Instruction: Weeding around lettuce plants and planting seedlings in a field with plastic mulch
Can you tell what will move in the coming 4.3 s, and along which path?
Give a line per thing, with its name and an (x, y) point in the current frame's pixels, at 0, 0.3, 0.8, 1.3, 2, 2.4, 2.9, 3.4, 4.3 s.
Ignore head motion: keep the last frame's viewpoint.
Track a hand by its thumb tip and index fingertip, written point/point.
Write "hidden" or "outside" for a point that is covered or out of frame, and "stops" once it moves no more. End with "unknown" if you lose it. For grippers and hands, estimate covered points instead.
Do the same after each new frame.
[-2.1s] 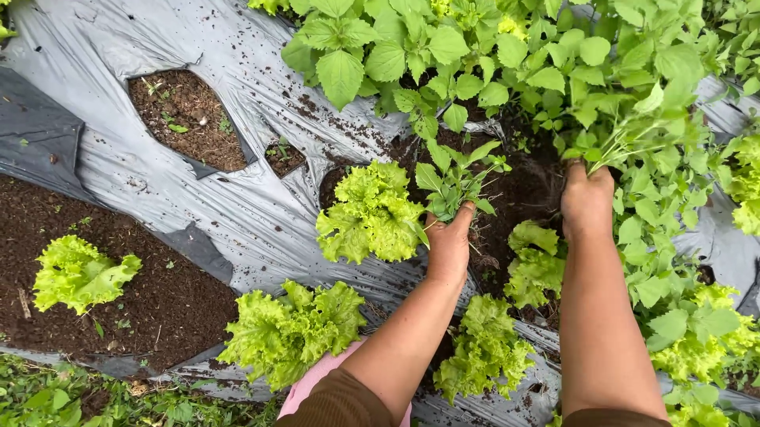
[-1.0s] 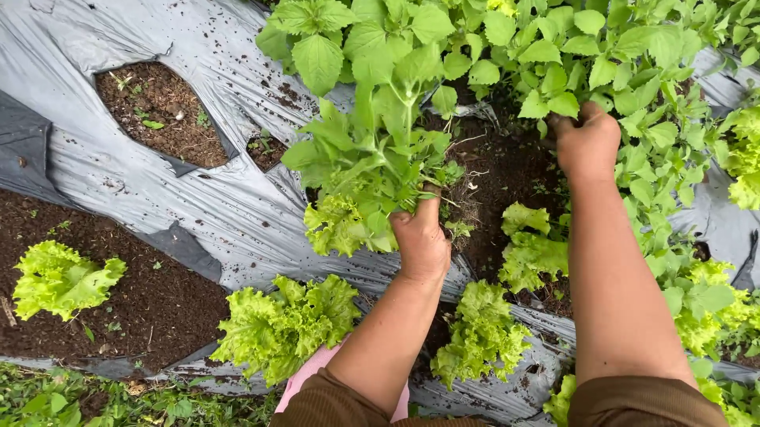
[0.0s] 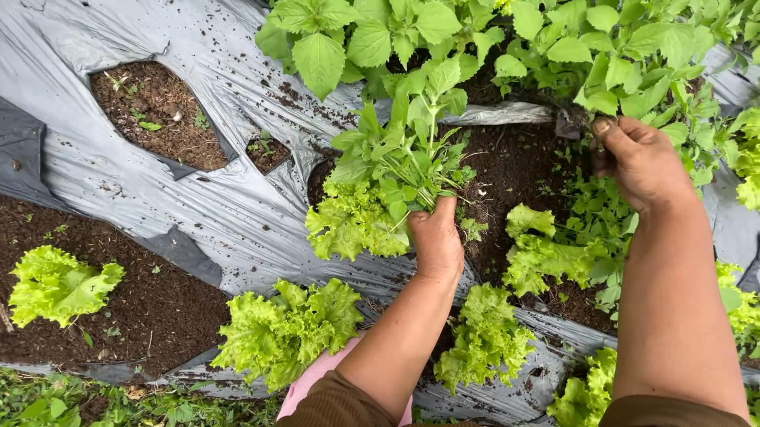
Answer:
large bunch of leafy weeds: (406, 148) (406, 149) (415, 152) (418, 153) (422, 156) (424, 153) (422, 155) (423, 163) (418, 153)
clump of weeds with roots: (629, 89) (675, 134) (636, 186) (647, 206) (636, 211) (653, 244) (640, 279) (601, 311) (606, 274)
left hand: (450, 199)/(432, 226) (451, 200)/(433, 223) (457, 204)/(433, 225) (458, 207)/(442, 213) (458, 207)/(451, 218) (462, 206)/(441, 228) (461, 207)/(444, 222) (458, 208)/(453, 196) (445, 220)/(431, 205)
right hand: (599, 126)/(602, 144) (670, 166)/(670, 180) (566, 195)/(578, 179) (545, 174)/(588, 153) (556, 223)/(580, 219) (568, 230)/(578, 228) (655, 236)/(701, 239) (594, 329)/(608, 307) (544, 259)/(564, 257)

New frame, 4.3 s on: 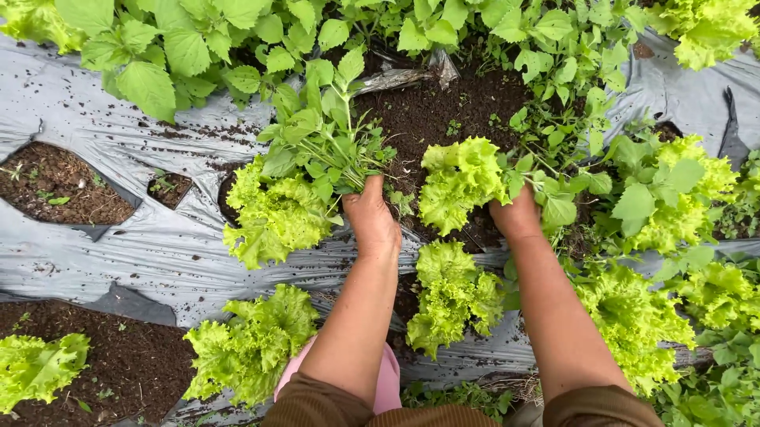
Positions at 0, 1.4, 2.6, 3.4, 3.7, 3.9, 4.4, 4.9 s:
large bunch of leafy weeds: (327, 136) (336, 140) (365, 133) (398, 142) stops
clump of weeds with roots: (552, 190) (584, 85) (583, 44) (496, 18) (619, 39) (526, 61) (483, 108) (532, 131)
left hand: (378, 192)/(362, 182) (382, 188)/(366, 179) (395, 202)/(395, 177) (408, 178)/(393, 157) stops
right hand: (491, 196)/(514, 187) (530, 128)/(554, 129) (524, 96)/(569, 76) (491, 85)/(499, 62) (558, 107)/(568, 104) (540, 111)/(541, 109) (513, 149)/(511, 136) (537, 166)/(563, 140)

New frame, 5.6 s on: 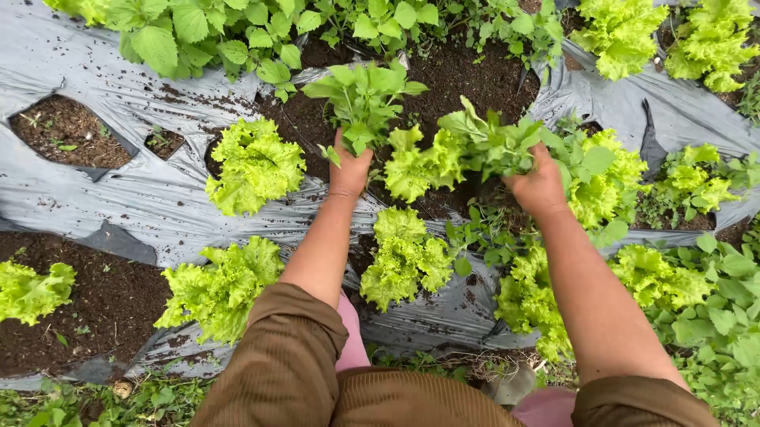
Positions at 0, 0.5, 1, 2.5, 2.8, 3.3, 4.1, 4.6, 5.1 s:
large bunch of leafy weeds: (362, 103) (390, 160) (407, 237) (406, 259) (426, 255) (444, 264) (451, 248) (492, 221) (482, 226)
clump of weeds with roots: (499, 142) (475, 219) (461, 138) (434, 165) (459, 219) (491, 179) (507, 158) hidden hidden
left hand: (369, 144)/(361, 136) (422, 218)/(401, 222) (432, 281)/(413, 288) (430, 299)/(425, 290) (438, 301)/(435, 293) (457, 307)/(448, 306) (467, 287)/(457, 290) (525, 278)/(479, 252) (531, 261)/(466, 260)
right hand: (494, 176)/(512, 155) (520, 222)/(495, 194) (483, 172)/(480, 150) (458, 185)/(462, 168) (487, 234)/(481, 221) (514, 215)/(519, 209) (520, 201)/(523, 186) (513, 263)/(496, 238) (603, 241)/(602, 236)

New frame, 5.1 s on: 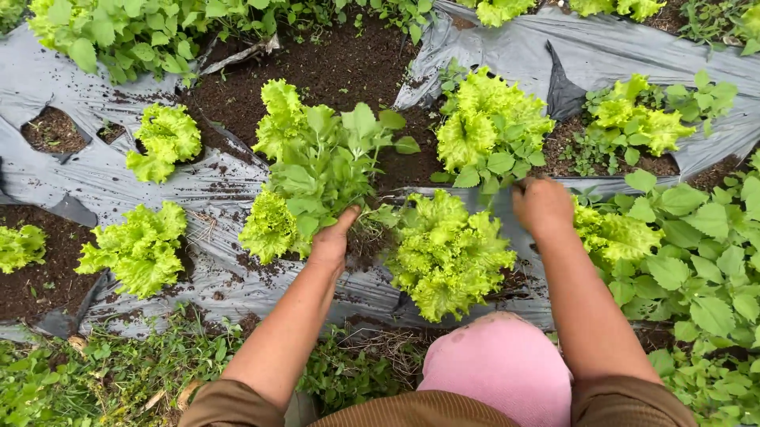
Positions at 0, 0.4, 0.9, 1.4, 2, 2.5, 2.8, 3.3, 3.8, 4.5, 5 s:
large bunch of leafy weeds: (330, 168) (342, 179) (341, 176) (338, 183) (336, 189) (334, 189) (329, 193) (328, 191) (335, 198) (339, 196) (342, 198)
handful of broad-leaved weeds: (501, 160) (498, 163) (488, 154) (437, 156) (527, 146) (505, 143) (507, 141) (505, 134) (519, 139) (497, 152) (391, 130)
left hand: (371, 196)/(344, 216) (373, 210)/(348, 221) (364, 217)/(349, 222) (361, 224)/(350, 225) (358, 228)/(352, 228) (354, 233)/(349, 231) (351, 231)/(346, 229) (352, 231)/(340, 231) (359, 238)/(347, 240) (368, 235)/(356, 238) (371, 241)/(353, 235)
right hand: (507, 192)/(514, 190) (496, 179)/(500, 178) (492, 177)/(490, 175) (438, 188)/(448, 165) (513, 168)/(522, 178) (494, 166)/(507, 169) (491, 161)/(503, 162) (496, 160)/(503, 161) (519, 170)/(532, 173) (496, 183)/(510, 160) (404, 166)/(418, 158)

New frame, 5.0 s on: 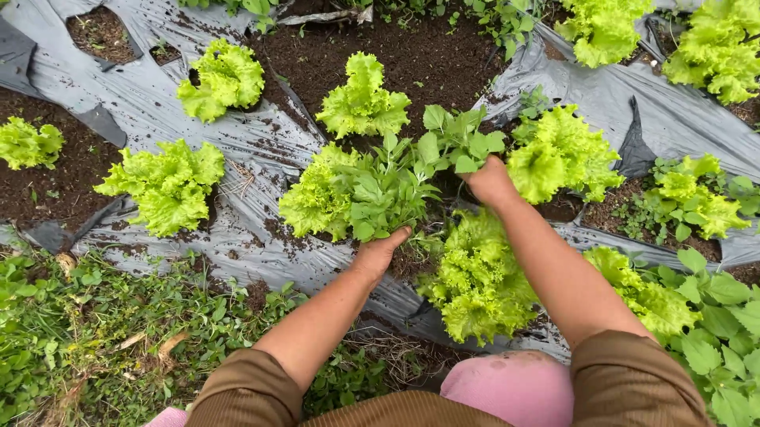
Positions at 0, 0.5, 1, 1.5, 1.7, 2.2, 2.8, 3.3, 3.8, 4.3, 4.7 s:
large bunch of leafy weeds: (389, 192) (386, 189) (389, 189) (393, 190) (394, 189) (388, 189) (391, 190) (394, 189) (387, 185) (384, 173) (356, 162)
handful of broad-leaved weeds: (461, 140) (527, 94) (543, 99) (498, 146) (507, 121) (540, 101) (504, 132) (462, 119) (471, 126) (419, 149) hidden
left hand: (410, 243)/(387, 231) (385, 244)/(373, 236) (385, 228)/(373, 239) (385, 238)/(380, 235) (383, 241)/(377, 235) (390, 222)/(370, 241) (392, 224)/(372, 239) (387, 242)/(377, 237) (395, 236)/(380, 222) (393, 223)/(380, 220) (347, 215)/(354, 212)
right hand: (458, 178)/(472, 173) (522, 122)/(533, 113) (538, 133)/(533, 133) (510, 176)/(521, 174) (519, 150)/(531, 146) (544, 133)/(549, 134) (532, 150)/(539, 150) (465, 153)/(493, 149) (475, 158)/(501, 146) (435, 200)/(442, 170) (401, 211)/(389, 185)

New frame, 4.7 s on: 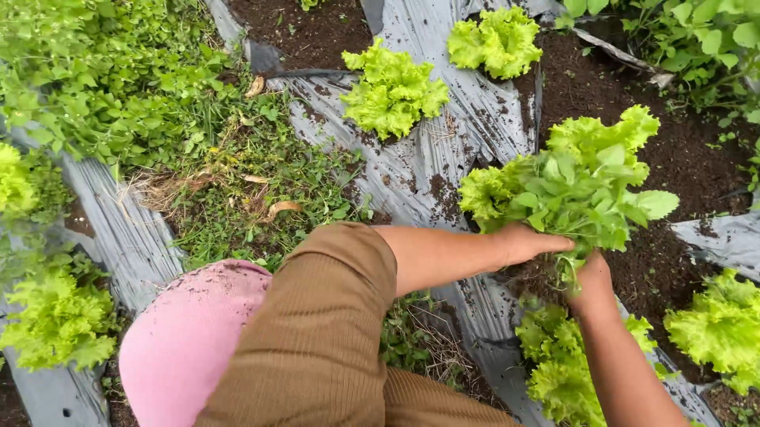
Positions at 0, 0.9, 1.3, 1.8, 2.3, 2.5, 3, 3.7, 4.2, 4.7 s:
large bunch of leafy weeds: (582, 202) (287, 162) stops
small weed seedling: hidden hidden hidden hidden (524, 218) (524, 218) (531, 230) (467, 286) hidden hidden
left hand: (576, 245)/(537, 236) (417, 157)/(435, 143) (451, 141)/(461, 139) (555, 232)/(556, 233) (488, 216)/(499, 216) (479, 215)/(491, 215) (475, 203)/(483, 201) (470, 187)/(492, 186) (478, 183)/(495, 154) (511, 173)/(518, 157)
right hand: (560, 263)/(564, 234) (451, 285)/(459, 275) (466, 300)/(465, 278) (455, 297)/(463, 275) (555, 260)/(562, 258) (534, 235)/(542, 225) (521, 235)/(531, 226) (466, 287)/(468, 275) (480, 245)/(483, 236) (453, 211)/(456, 206)

